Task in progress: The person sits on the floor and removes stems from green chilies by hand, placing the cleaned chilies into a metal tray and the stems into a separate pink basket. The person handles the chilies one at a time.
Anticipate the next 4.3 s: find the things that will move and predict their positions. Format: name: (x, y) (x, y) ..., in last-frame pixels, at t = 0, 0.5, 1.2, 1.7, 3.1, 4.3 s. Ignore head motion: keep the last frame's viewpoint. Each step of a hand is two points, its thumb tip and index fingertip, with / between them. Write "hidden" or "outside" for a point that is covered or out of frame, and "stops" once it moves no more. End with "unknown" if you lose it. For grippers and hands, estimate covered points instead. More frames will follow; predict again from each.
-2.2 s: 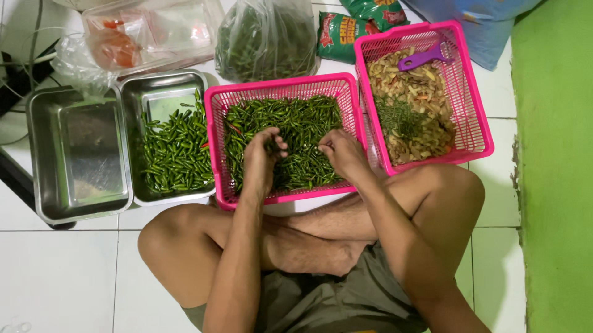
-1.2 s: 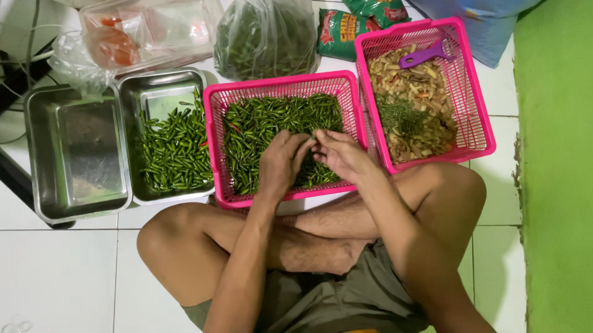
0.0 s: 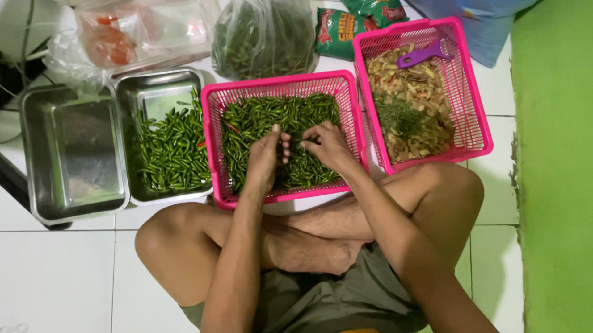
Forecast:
handful of green chilies: (279, 150) (284, 145) (259, 141) (280, 150) (263, 145) hidden
left hand: (276, 127)/(288, 138) (302, 137)/(302, 135) (252, 127)/(260, 124) (279, 131)/(290, 133) (256, 129)/(263, 130) (309, 149)/(307, 135)
right hand: (305, 146)/(309, 138) (302, 148)/(304, 139) (315, 126)/(311, 120) (306, 131)/(311, 123) (307, 133)/(313, 126) (307, 138)/(310, 132)

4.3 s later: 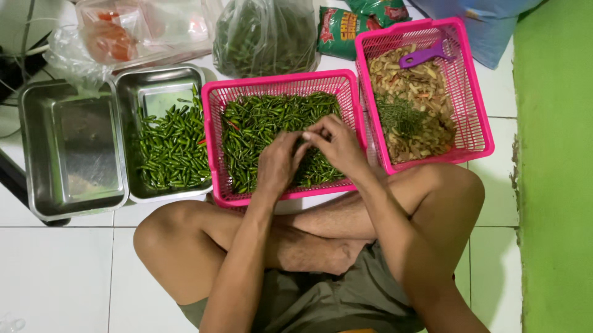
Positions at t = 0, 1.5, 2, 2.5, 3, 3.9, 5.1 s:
handful of green chilies: hidden (255, 141) (282, 138) (243, 137) hidden hidden hidden
left hand: (309, 148)/(307, 134) (250, 122)/(258, 128) (300, 129)/(296, 122) (237, 114)/(246, 122) (264, 126)/(268, 126) (185, 131)/(180, 128) (273, 135)/(277, 130)
right hand: (307, 137)/(310, 130) (297, 140)/(302, 124) (308, 134)/(302, 125) (299, 132)/(304, 128) (304, 129)/(303, 123) (320, 143)/(317, 131) (296, 156)/(299, 137)

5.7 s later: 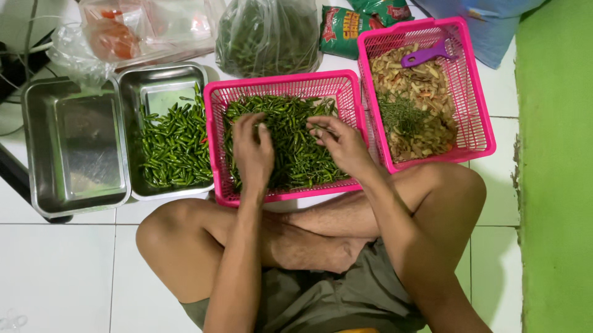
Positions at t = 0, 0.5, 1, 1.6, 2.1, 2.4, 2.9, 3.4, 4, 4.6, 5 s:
handful of green chilies: hidden hidden hidden hidden (274, 127) (272, 129) (268, 132) (275, 132) (284, 132) (269, 131) (260, 130)
left hand: (258, 128)/(259, 117) (299, 133)/(303, 129) (290, 131)/(290, 120) (248, 124)/(257, 122) (300, 120)/(296, 122) (286, 125)/(288, 128) (265, 122)/(275, 119) (293, 115)/(293, 123) (304, 125)/(305, 121) (294, 118)/(298, 132) (253, 108)/(264, 115)
right hand: (321, 138)/(308, 122) (307, 140)/(304, 120) (315, 131)/(309, 119) (300, 138)/(301, 134) (296, 134)/(297, 128) (298, 126)/(295, 123) (295, 131)/(297, 128) (316, 119)/(314, 122) (311, 133)/(307, 121) (317, 118)/(310, 139) (289, 152)/(291, 144)

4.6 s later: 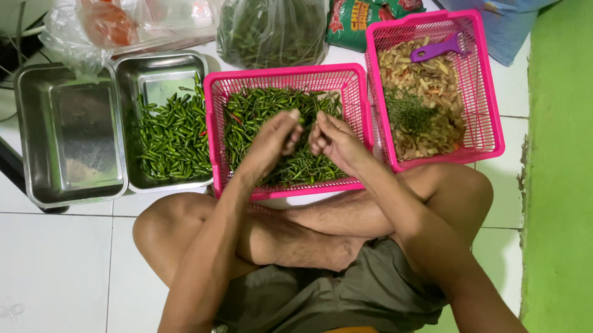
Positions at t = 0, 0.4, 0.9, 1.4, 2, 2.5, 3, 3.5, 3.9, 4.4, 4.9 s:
handful of green chilies: (272, 125) (262, 124) (263, 125) (264, 126) (250, 114) (238, 114) (225, 113) (276, 124) (262, 123) (245, 122) (229, 121)
left hand: (298, 113)/(302, 128) (255, 101)/(266, 109) (305, 136)/(304, 128) (256, 103)/(267, 115) (251, 104)/(262, 107) (296, 121)/(298, 124) (209, 90)/(225, 99) (300, 119)/(297, 114) (299, 128)/(299, 125) (282, 125)/(290, 134) (218, 98)/(232, 105)
right hand: (322, 113)/(314, 136) (291, 147)/(294, 139) (314, 123)/(314, 123) (299, 140)/(296, 139) (280, 149)/(280, 147) (303, 122)/(302, 135) (257, 135)/(265, 123) (298, 126)/(298, 118) (307, 120)/(306, 122) (313, 107)/(307, 114) (266, 135)/(274, 129)

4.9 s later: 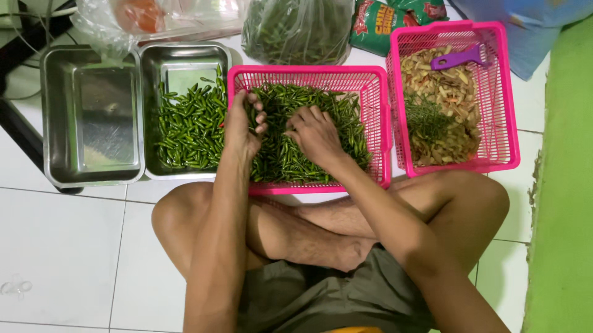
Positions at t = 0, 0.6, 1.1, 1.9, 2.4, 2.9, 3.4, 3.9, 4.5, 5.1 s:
handful of green chilies: (251, 115) (265, 113) (279, 111) hidden hidden hidden hidden hidden hidden hidden
left hand: (243, 91)/(256, 99) (301, 109)/(308, 105) (304, 100)/(307, 102) (286, 104)/(288, 103) (278, 108)/(275, 108) (208, 107)/(196, 100) (256, 99)/(261, 95) (328, 136)/(329, 122) (327, 130)/(327, 127) (319, 118)/(324, 122)
right hand: (286, 132)/(294, 126) (314, 110)/(310, 100) (305, 110)/(305, 112) (296, 104)/(297, 101) (332, 128)/(329, 118) (303, 138)/(296, 133) (264, 147)/(264, 136) (334, 136)/(329, 120) (339, 132)/(334, 124) (330, 137)/(323, 139)

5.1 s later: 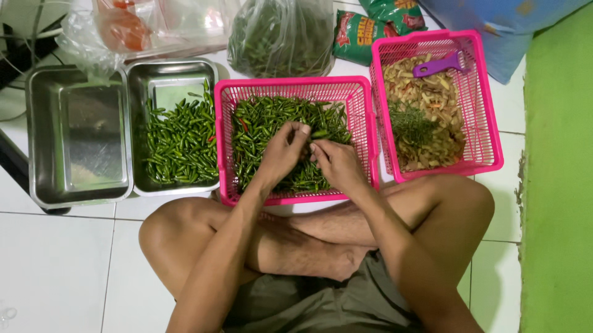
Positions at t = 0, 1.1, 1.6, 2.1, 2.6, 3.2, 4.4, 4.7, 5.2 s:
left hand: (303, 129)/(308, 132) (308, 139)/(312, 138) (308, 132)/(312, 128) (292, 130)/(299, 122) (308, 129)/(308, 127) (313, 134)/(312, 132) (313, 134)/(315, 129) (292, 122)/(298, 120) (284, 123)/(294, 117)
right hand: (314, 147)/(308, 149) (321, 142)/(318, 150) (317, 141)/(315, 138) (325, 134)/(323, 130) (317, 135)/(316, 129) (318, 137)/(318, 136) (322, 137)/(322, 137) (312, 144)/(312, 136) (317, 137)/(320, 127)

